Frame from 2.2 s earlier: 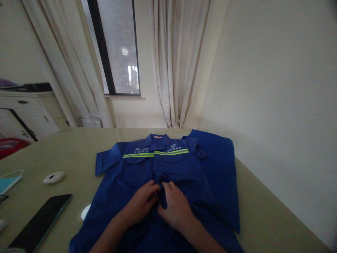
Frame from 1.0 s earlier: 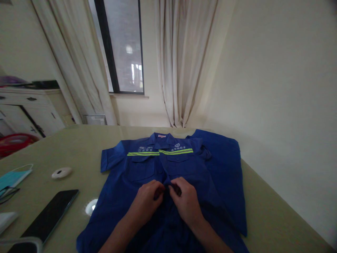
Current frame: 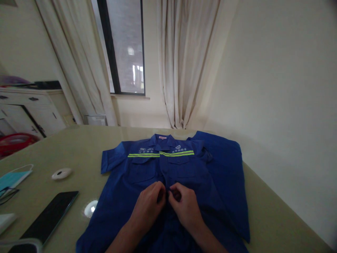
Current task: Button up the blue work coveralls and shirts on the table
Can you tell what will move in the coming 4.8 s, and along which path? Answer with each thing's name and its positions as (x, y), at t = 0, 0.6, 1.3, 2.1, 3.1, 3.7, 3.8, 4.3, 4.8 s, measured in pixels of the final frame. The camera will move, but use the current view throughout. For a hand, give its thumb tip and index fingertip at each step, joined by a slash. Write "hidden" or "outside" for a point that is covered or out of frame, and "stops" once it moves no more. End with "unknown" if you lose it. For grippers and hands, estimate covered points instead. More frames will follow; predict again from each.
blue work shirt with reflective stripe: (164, 199) (165, 199) (165, 199) (165, 198) (164, 198) (163, 201) (163, 202) (161, 211) (162, 206)
left hand: (162, 194)/(164, 196) (162, 194)/(165, 198) (162, 197)/(164, 201) (166, 189)/(161, 190) (163, 196)/(170, 190) (154, 185)/(157, 179) (155, 191)/(160, 180) (149, 208)/(159, 194) (157, 178)/(156, 182)
right hand: (170, 192)/(167, 193) (171, 194)/(168, 192) (170, 194)/(165, 194) (170, 193)/(166, 196) (167, 187)/(167, 191) (169, 204)/(164, 196) (168, 206)/(164, 199) (158, 184)/(165, 178) (169, 191)/(167, 178)

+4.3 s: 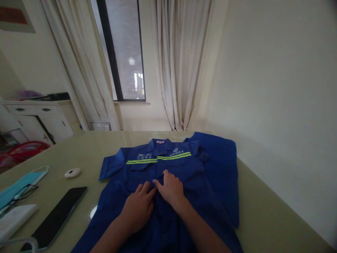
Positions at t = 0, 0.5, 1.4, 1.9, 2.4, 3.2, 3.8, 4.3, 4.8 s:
blue work shirt with reflective stripe: (160, 204) (161, 199) (162, 195) (161, 195) (162, 195) (160, 194) (160, 195) stops
left hand: (149, 200)/(158, 189) (156, 175)/(155, 179) (160, 177)/(161, 179) (158, 177)/(164, 171) (158, 177)/(162, 176) (157, 178)/(160, 177) (159, 175)/(159, 175) (160, 178)/(164, 176) (154, 175)/(157, 169)
right hand: (157, 179)/(163, 175) (167, 186)/(166, 175) (166, 171)/(165, 170) (159, 179)/(160, 176) (164, 176)/(162, 176) (163, 174)/(159, 181) (163, 177)/(161, 179) (163, 174)/(162, 177) (165, 177)/(163, 170)

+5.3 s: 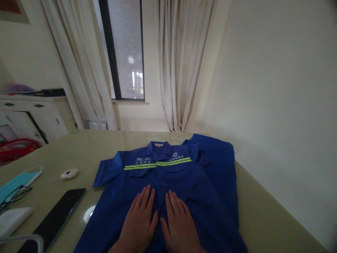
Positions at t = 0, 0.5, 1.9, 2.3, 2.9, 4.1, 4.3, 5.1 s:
right hand: (163, 218)/(163, 195) (163, 220)/(162, 216) (164, 174)/(164, 176) (163, 177)/(161, 176) (161, 180)/(159, 180) (161, 178)/(159, 179) (160, 177)/(159, 178) (161, 174)/(159, 177)

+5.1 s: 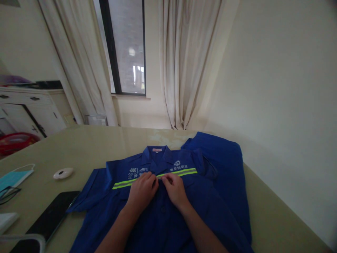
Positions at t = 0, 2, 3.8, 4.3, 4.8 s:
blue work shirt with reflective stripe: (161, 213) (173, 205) (174, 210) (174, 210) (175, 192)
left hand: (155, 179)/(155, 183) (111, 172)/(104, 170) unknown
right hand: (163, 176)/(160, 179) (222, 159)/(226, 158) unknown

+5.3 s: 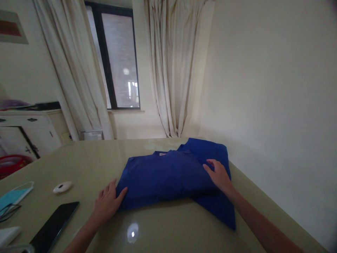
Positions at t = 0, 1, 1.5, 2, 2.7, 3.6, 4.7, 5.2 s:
blue work shirt with reflective stripe: (168, 179) (198, 166) (202, 171) (202, 172) (220, 168) (219, 170) (181, 129) (181, 107)
folded blue work garment: (212, 153) (212, 153) (212, 153) (212, 153) (211, 193) (222, 173) stops
left hand: (127, 186)/(120, 178) (202, 198)/(189, 181) (183, 172)/(177, 168) (172, 184)/(167, 179) (178, 189)/(176, 205) (182, 196)/(173, 208) (194, 173)/(173, 159) (143, 116)/(151, 118)
right hand: (204, 164)/(206, 162) (217, 134)/(225, 131) (217, 159)/(226, 157) (221, 176)/(228, 170) (216, 174)/(213, 166) (183, 178)/(185, 171) (199, 71)/(192, 84) (239, 62)/(227, 78)

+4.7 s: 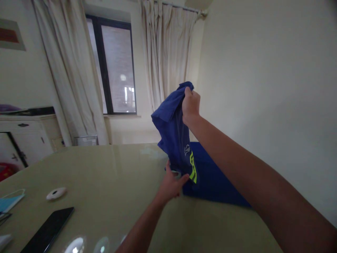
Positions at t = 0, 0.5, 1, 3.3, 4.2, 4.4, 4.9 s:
blue work shirt with reflective stripe: (175, 134) (174, 114) (161, 206) (156, 213) (161, 203) stops
left hand: (186, 174)/(168, 162) (139, 121)/(147, 123) (134, 166)/(137, 155) (149, 201)/(147, 187) (155, 185)/(158, 179) (156, 181)/(158, 179) (158, 177)/(159, 178)
right hand: (188, 84)/(183, 94) (218, 79)/(211, 91) (197, 227)/(198, 242) (182, 163)/(182, 166) (164, 179)/(163, 178) (163, 181)/(162, 181) (163, 178)/(160, 180)

